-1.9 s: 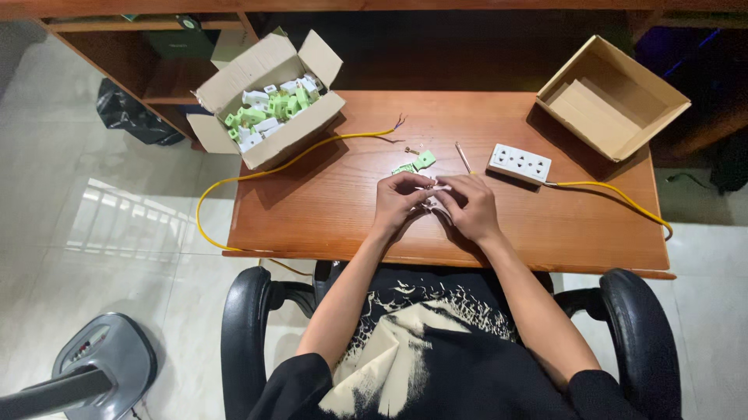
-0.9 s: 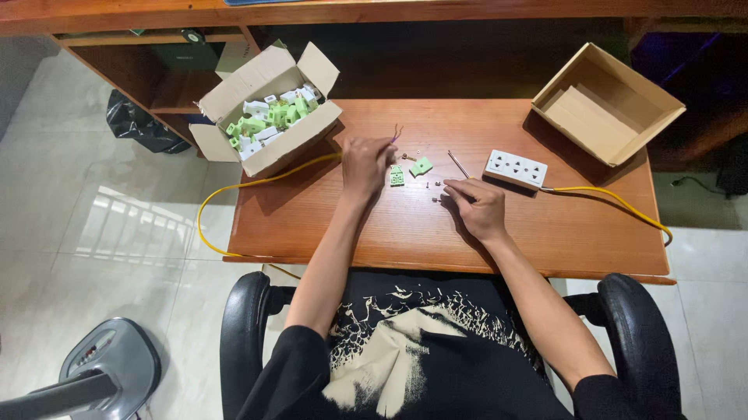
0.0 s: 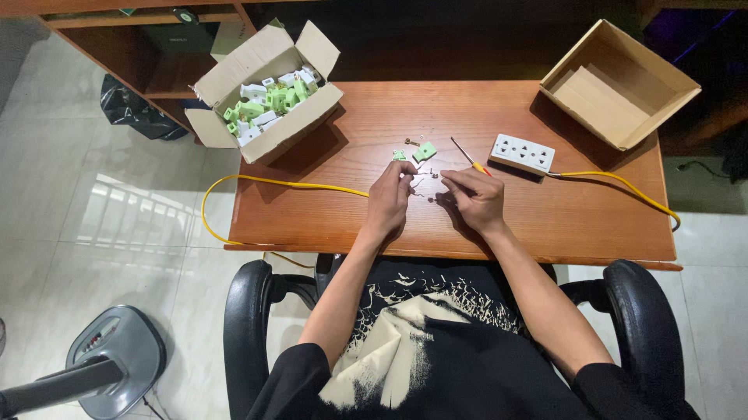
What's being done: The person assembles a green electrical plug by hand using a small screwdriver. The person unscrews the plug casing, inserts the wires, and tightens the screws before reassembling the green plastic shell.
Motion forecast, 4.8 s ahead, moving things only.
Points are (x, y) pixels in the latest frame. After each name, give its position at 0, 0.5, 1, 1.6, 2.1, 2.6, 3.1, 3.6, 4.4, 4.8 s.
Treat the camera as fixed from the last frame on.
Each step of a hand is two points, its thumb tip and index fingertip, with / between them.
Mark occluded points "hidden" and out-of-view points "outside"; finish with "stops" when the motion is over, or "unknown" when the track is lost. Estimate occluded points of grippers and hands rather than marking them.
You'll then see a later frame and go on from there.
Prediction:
left hand: (406, 174)/(415, 172) (416, 180)/(425, 171) (427, 185)/(429, 178) (429, 190)/(429, 183) (429, 192)/(430, 182) (431, 189)/(434, 181) (428, 190)/(430, 183) (429, 185)/(428, 177) (430, 188)/(429, 173) (431, 190)/(431, 181)

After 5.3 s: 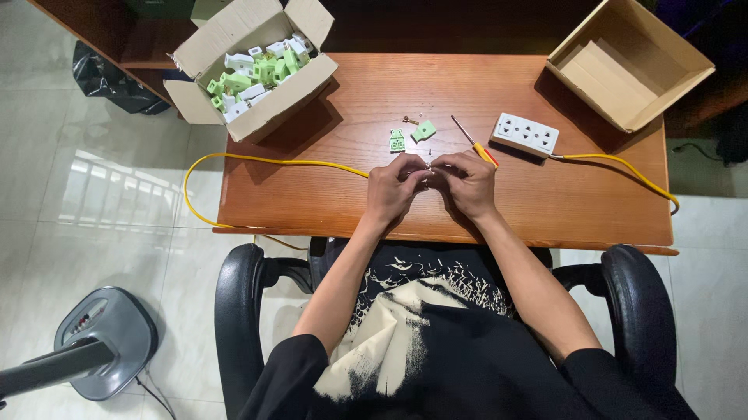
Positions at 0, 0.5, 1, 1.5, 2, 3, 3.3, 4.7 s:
small yellow and red screwdriver: (472, 141) (472, 141) (472, 141) (472, 141) (472, 141) (443, 155) (438, 158) (437, 151)
right hand: (430, 165)/(432, 164) (432, 168)/(426, 166) (432, 170)/(428, 166) (434, 167)/(431, 159) (436, 166)/(437, 154) (462, 150)/(450, 155) (462, 157)/(443, 160) (428, 164)/(442, 135)

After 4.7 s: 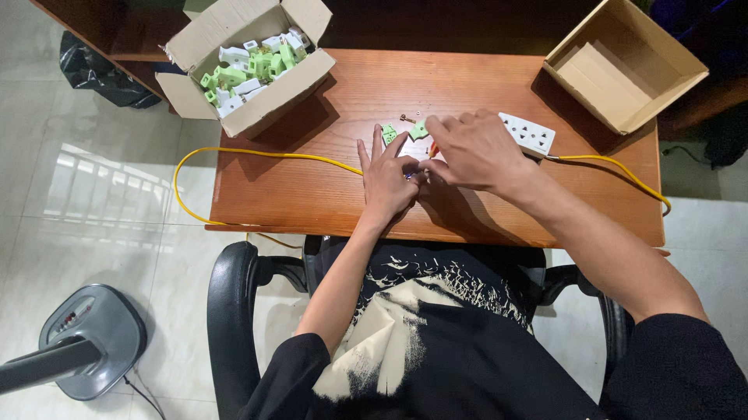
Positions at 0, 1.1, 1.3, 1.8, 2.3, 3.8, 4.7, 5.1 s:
small yellow and red screwdriver: (434, 149) (425, 157) (426, 157) (426, 156) (427, 155) hidden (461, 137) hidden
left hand: (424, 177)/(421, 168) (424, 170)/(419, 165) (425, 170)/(418, 164) (426, 172)/(415, 160) (428, 169)/(415, 166) (423, 169)/(413, 169) (408, 168)/(401, 161) (414, 171)/(407, 171)
right hand: (424, 162)/(439, 134) (415, 154)/(433, 141) (415, 157)/(431, 141) (415, 158)/(430, 146) (422, 157)/(438, 142) (413, 158)/(433, 144) (456, 144)/(474, 142) (414, 119)/(414, 115)

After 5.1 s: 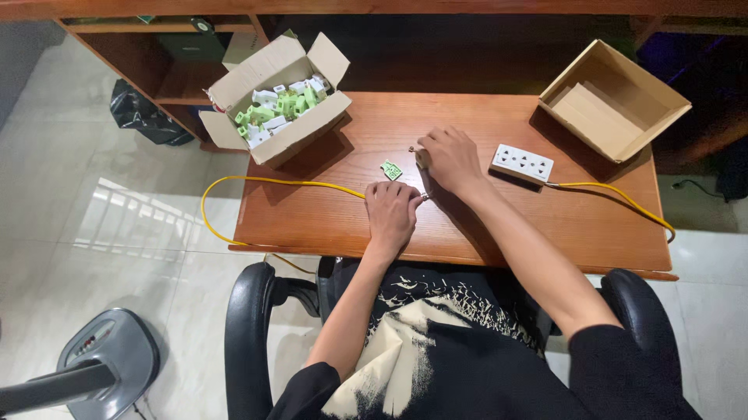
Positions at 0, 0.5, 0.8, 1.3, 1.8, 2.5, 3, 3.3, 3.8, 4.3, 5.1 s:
metal plug pin: (414, 149) (423, 154) (429, 156) (431, 178) (431, 186) (430, 197) (427, 196) (428, 197) stops
right hand: (424, 150)/(423, 147) (416, 153)/(415, 150) (429, 156)/(429, 150) (431, 183)/(431, 177) (428, 182)/(434, 179) (431, 192)/(430, 186) (429, 198)/(429, 191) (425, 198)/(428, 190) (428, 202)/(422, 199) stops

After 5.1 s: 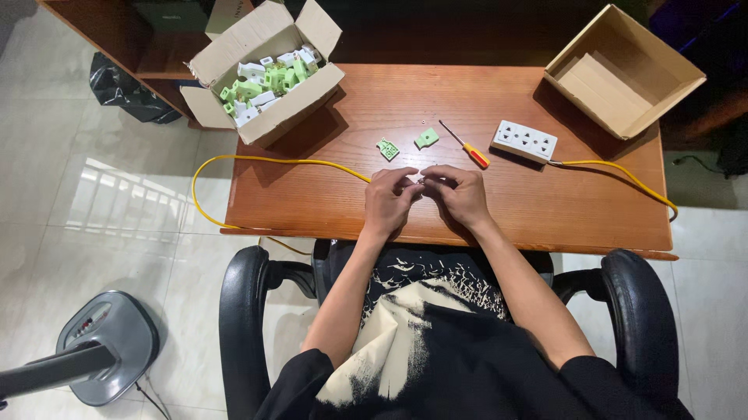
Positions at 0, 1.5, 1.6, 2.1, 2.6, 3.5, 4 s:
small yellow and red screwdriver: (463, 145) (457, 141) (454, 145) (448, 146) (429, 151) (421, 149) (425, 156)
metal plug pin: (420, 180) (425, 173) (427, 172) (428, 170) (427, 166) hidden hidden
right hand: (422, 180)/(420, 173) (453, 156)/(454, 147) (459, 158)/(466, 142) (458, 143)/(459, 148) (450, 151)/(441, 152) (407, 164)/(427, 132) (419, 156)/(425, 133)

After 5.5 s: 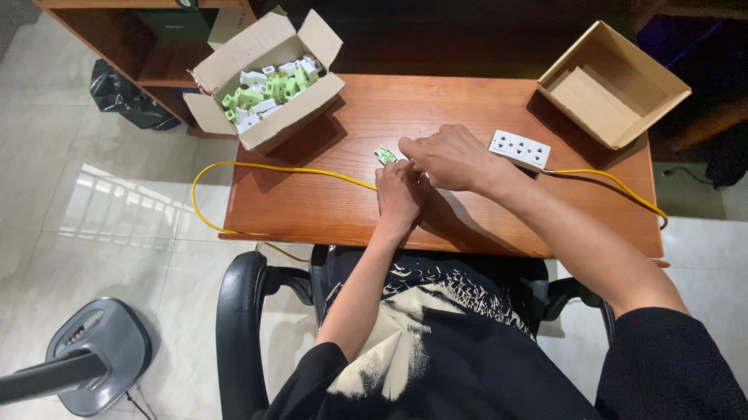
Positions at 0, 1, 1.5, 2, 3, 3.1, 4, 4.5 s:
yellow power cable: (254, 166) (256, 167) (256, 166) (254, 167) (246, 165) (247, 164) (230, 167) (240, 163)
small yellow and red screwdriver: hidden hidden hidden (427, 160) (459, 132) (456, 129) (460, 147) (460, 147)
green plug shell half with ribbed interior: (385, 155) (385, 155) (385, 155) (385, 155) (385, 155) (385, 155) (385, 160) (404, 169)
metal plug pin: hidden hidden hidden hidden (416, 194) (416, 204) (378, 166) (404, 174)
metal plug pin: hidden hidden hidden hidden (415, 185) (415, 197) (379, 156) (404, 166)
left hand: (422, 176)/(418, 175) (426, 176)/(417, 175) (426, 180)/(418, 175) (424, 173)/(417, 173) (415, 208)/(404, 188) (406, 207)/(404, 201) (374, 160)/(374, 153) (393, 172)/(397, 169)
right hand: (420, 168)/(413, 156) (416, 171)/(429, 152) (415, 167)/(431, 153) (419, 169)/(436, 150) (456, 136)/(465, 131) (460, 139)/(466, 137) (387, 170)/(394, 158) (414, 177)/(410, 157)

